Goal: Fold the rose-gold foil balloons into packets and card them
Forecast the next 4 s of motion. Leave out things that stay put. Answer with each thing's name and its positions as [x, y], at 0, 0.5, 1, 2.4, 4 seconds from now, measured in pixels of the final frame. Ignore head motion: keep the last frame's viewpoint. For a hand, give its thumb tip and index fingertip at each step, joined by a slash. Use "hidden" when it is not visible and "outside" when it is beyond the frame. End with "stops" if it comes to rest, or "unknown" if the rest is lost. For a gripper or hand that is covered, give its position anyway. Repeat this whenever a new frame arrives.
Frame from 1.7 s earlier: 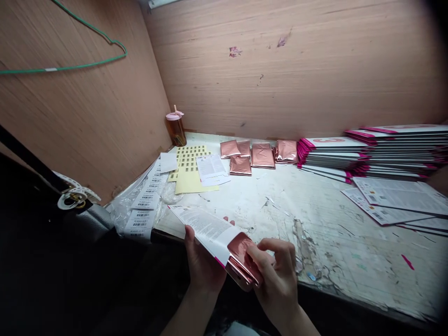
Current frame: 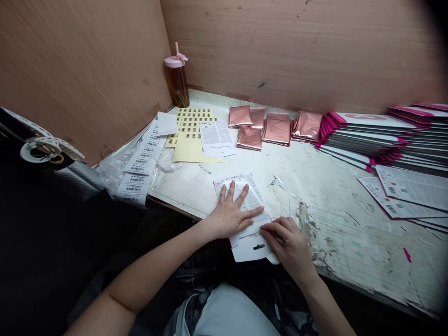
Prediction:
white printed card sleeve with pink trim: [244, 215] [243, 214] [243, 215] [242, 201] [445, 177]
right hand: [265, 230]/[262, 230] [262, 227]/[262, 231] [263, 225]/[263, 229] [253, 226]/[264, 224] unknown

